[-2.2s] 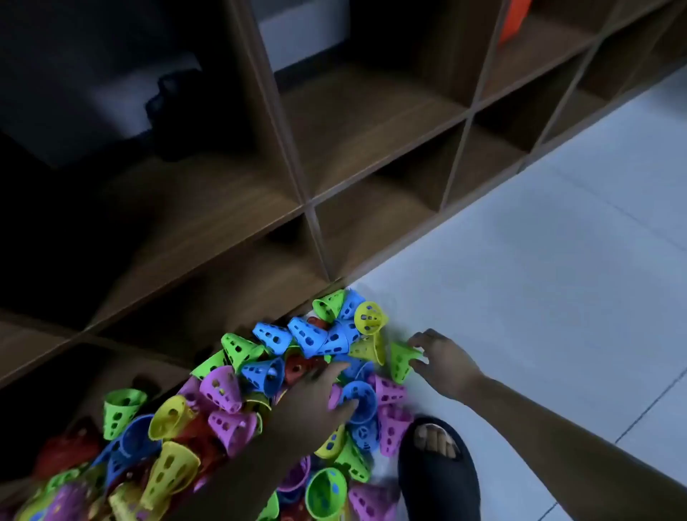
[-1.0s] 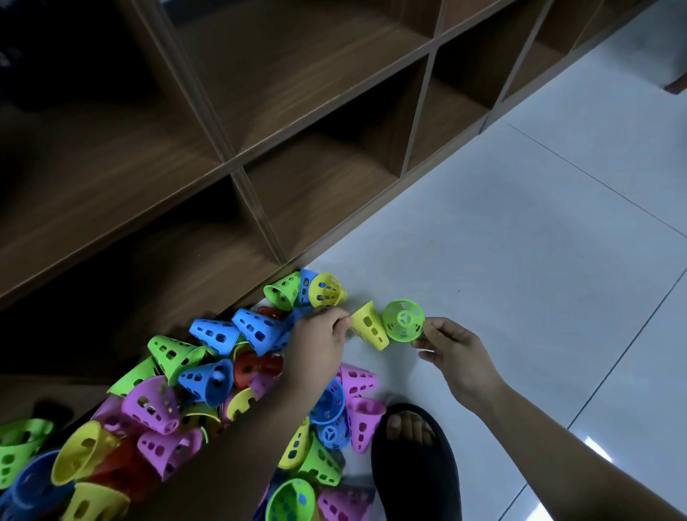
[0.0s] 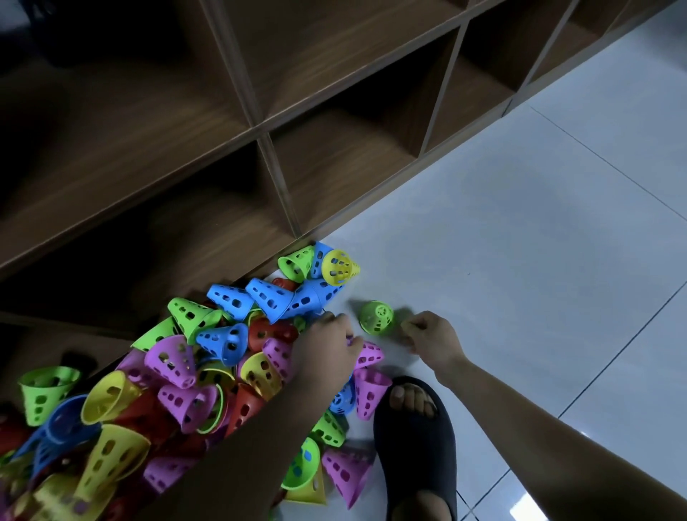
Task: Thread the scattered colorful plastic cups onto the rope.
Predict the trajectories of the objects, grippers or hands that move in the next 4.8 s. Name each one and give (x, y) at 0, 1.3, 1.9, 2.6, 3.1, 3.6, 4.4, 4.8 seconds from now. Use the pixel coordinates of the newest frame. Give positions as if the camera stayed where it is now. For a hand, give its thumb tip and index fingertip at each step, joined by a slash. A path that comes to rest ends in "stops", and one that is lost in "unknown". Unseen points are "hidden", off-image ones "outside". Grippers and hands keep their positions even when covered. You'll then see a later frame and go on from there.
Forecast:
pink plastic cup: (368, 353) (376, 320) hidden hidden hidden hidden hidden hidden
pink plastic cup: (370, 391) (401, 310) (376, 321) (376, 321) hidden hidden hidden hidden
blue plastic cup: (342, 395) (342, 395) (342, 395) (362, 381) (378, 320) (353, 318) (353, 318) hidden
blue plastic cup: hidden hidden (339, 326) (338, 334) (314, 330) (329, 319) (363, 298) (349, 324)
left hand: (359, 332)/(346, 339) (353, 318)/(358, 328) (338, 337)/(335, 324) (325, 321)/(317, 324) (290, 331)/(293, 334) (309, 323)/(310, 320) (323, 378)/(313, 364) (314, 406)/(308, 390)
right hand: (408, 328)/(405, 331) (432, 314)/(423, 319) (406, 342)/(404, 349) (388, 371)/(393, 379) (406, 320)/(402, 331) (382, 338)/(374, 342) (356, 301)/(367, 286) (342, 368)/(347, 338)

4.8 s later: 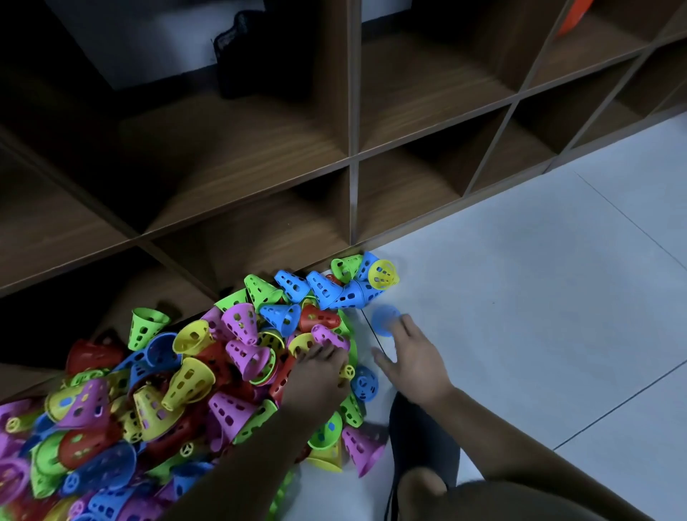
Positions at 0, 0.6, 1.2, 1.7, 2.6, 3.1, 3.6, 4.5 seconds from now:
blue plastic cup: (364, 384) (364, 388) (388, 318) hidden hidden hidden hidden hidden
yellow plastic cup: (348, 372) (332, 374) (357, 326) (396, 321) (385, 328) stops
green plastic cup: (350, 408) (350, 408) (350, 408) (350, 408) (368, 406) (385, 353) (385, 313) hidden
blue plastic cup: hidden hidden (328, 414) (328, 414) (328, 398) (335, 396) (337, 355) (373, 302)
left hand: (348, 379)/(344, 366) (339, 377)/(342, 362) (355, 318)/(349, 303) (392, 312)/(387, 293) (332, 422)/(329, 389) (350, 418)/(333, 388) (346, 372)/(330, 350) (374, 306)/(363, 287)
right hand: (376, 352)/(383, 329) (374, 386)/(364, 372) (397, 316)/(399, 300) (402, 369)/(399, 355) (373, 390)/(373, 389) (410, 346)/(406, 349) (408, 321)/(409, 319) (413, 324)/(392, 313)

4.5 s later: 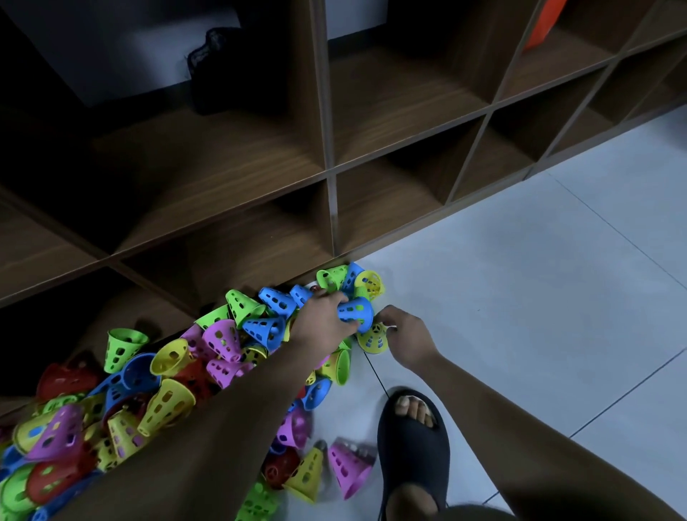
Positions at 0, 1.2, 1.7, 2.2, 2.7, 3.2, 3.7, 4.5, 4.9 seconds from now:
green plastic cup: hidden (373, 306) (368, 338) (364, 355) (363, 357) (363, 357) hidden hidden hidden
blue plastic cup: (355, 315) (359, 344) (360, 367) hidden hidden hidden hidden hidden hidden
yellow plastic cup: (368, 285) (368, 285) (368, 285) (368, 285) (392, 293) (391, 312) (381, 335) (355, 368) (355, 368)
blue plastic cup: (303, 295) (303, 295) (303, 295) (303, 295) (313, 301) (333, 307) (364, 359) hidden hidden
left hand: (358, 319)/(347, 299) (359, 357)/(352, 336) (355, 356)/(342, 339) (336, 354)/(345, 336) (312, 289)/(302, 270) (325, 306)/(320, 296) (362, 353)/(355, 341) (317, 473)/(306, 455) (323, 491)/(304, 451)
right hand: (399, 335)/(377, 324) (365, 312)/(374, 318) (362, 361)/(375, 334) (383, 362)/(380, 344) (400, 304)/(399, 296) (414, 313)/(411, 309) (407, 337)/(399, 335) (349, 452)/(361, 445) (341, 499)/(351, 462)

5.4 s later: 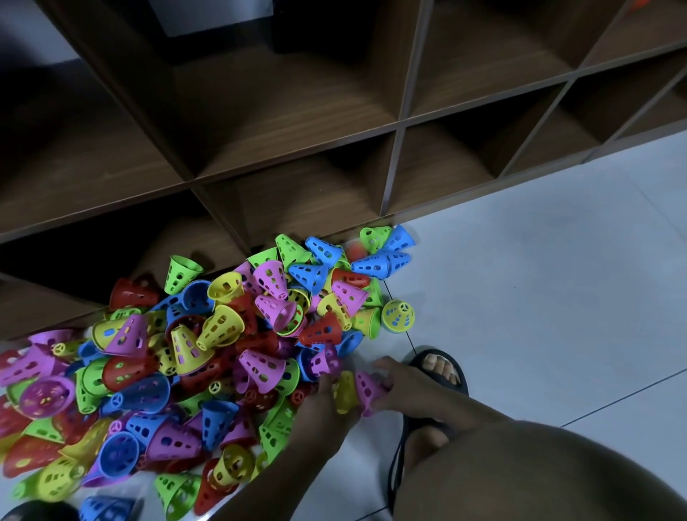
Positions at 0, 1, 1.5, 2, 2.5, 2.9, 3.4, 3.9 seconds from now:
yellow plastic cup: (345, 392) (369, 292) (393, 272) (411, 304) (400, 312) (365, 325) (345, 360) (345, 360)
pink plastic cup: (370, 391) (401, 297) (409, 296) (401, 307) (392, 318) (384, 327) (387, 309) (394, 323)
red plastic cup: (321, 331) (321, 331) (321, 331) (321, 331) (335, 320) (323, 326) (327, 327) (333, 329)
left hand: (360, 408)/(337, 379) (374, 299)/(365, 295) (392, 274)/(376, 270) (407, 309)/(395, 293) (343, 323)/(343, 312) (315, 339)/(301, 308) (308, 339)/(305, 317) (320, 344)/(312, 320)
right hand: (371, 412)/(372, 368) (404, 320)/(411, 284) (404, 314)/(415, 283) (416, 325)/(419, 291) (415, 313)/(397, 298) (388, 308)/(377, 302) (398, 308)/(395, 310) (363, 313)/(353, 300)

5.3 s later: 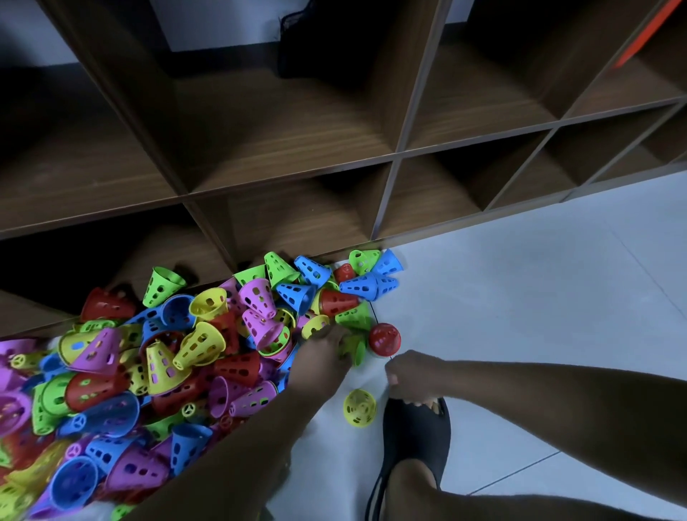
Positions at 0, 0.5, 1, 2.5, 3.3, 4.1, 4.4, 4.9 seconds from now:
yellow plastic cup: (360, 407) (363, 394) (364, 386) (393, 341) hidden hidden hidden hidden
green plastic cup: (353, 347) (356, 347) (359, 347) (376, 326) hidden (384, 328) hidden hidden
blue plastic cup: (335, 366) (335, 366) (335, 366) (335, 366) (335, 366) (348, 350) (384, 333) hidden
yellow plastic cup: (316, 327) (316, 327) (316, 327) (316, 327) (315, 333) (318, 333) (335, 318) (385, 330)
left hand: (347, 356)/(349, 335) (354, 367)/(359, 324) (366, 364)/(358, 326) (392, 344)/(371, 312) (317, 341)/(317, 318) (301, 325)/(307, 324) (310, 323)/(317, 323) (358, 330)/(366, 332)

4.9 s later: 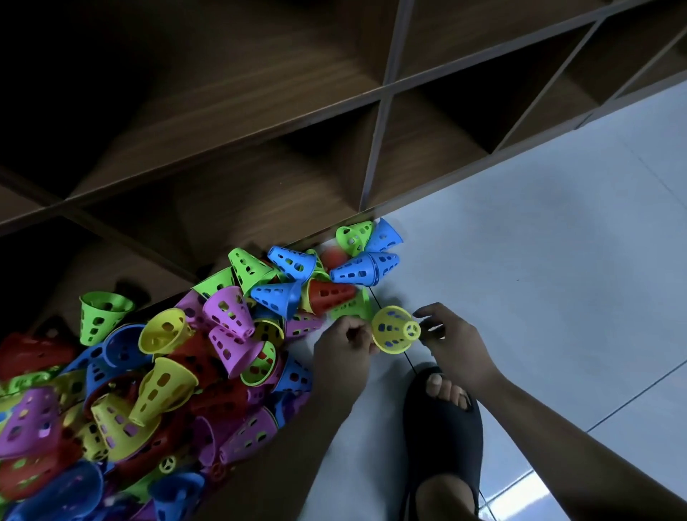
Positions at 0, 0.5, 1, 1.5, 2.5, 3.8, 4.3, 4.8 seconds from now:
yellow plastic cup: (395, 329) (379, 342) (377, 342) (377, 342) hidden hidden hidden hidden
green plastic cup: (352, 307) (352, 307) (344, 311) (348, 312) (388, 343) hidden hidden hidden
red plastic cup: (330, 295) (330, 295) (334, 288) (344, 286) (355, 298) (371, 345) (363, 343) (363, 343)
left hand: (361, 331)/(371, 333) (327, 314)/(324, 310) (318, 299)/(311, 291) (331, 289)/(327, 289) (336, 292)/(336, 298) (343, 340)/(349, 334) (352, 292)/(355, 274) (345, 281)/(355, 271)
right hand: (420, 332)/(415, 319) (412, 336)/(392, 329) (367, 313)/(351, 306) (359, 312)/(353, 306) (416, 335)/(410, 327) (385, 341)/(385, 338) (391, 288)/(379, 271) (422, 300)/(402, 279)

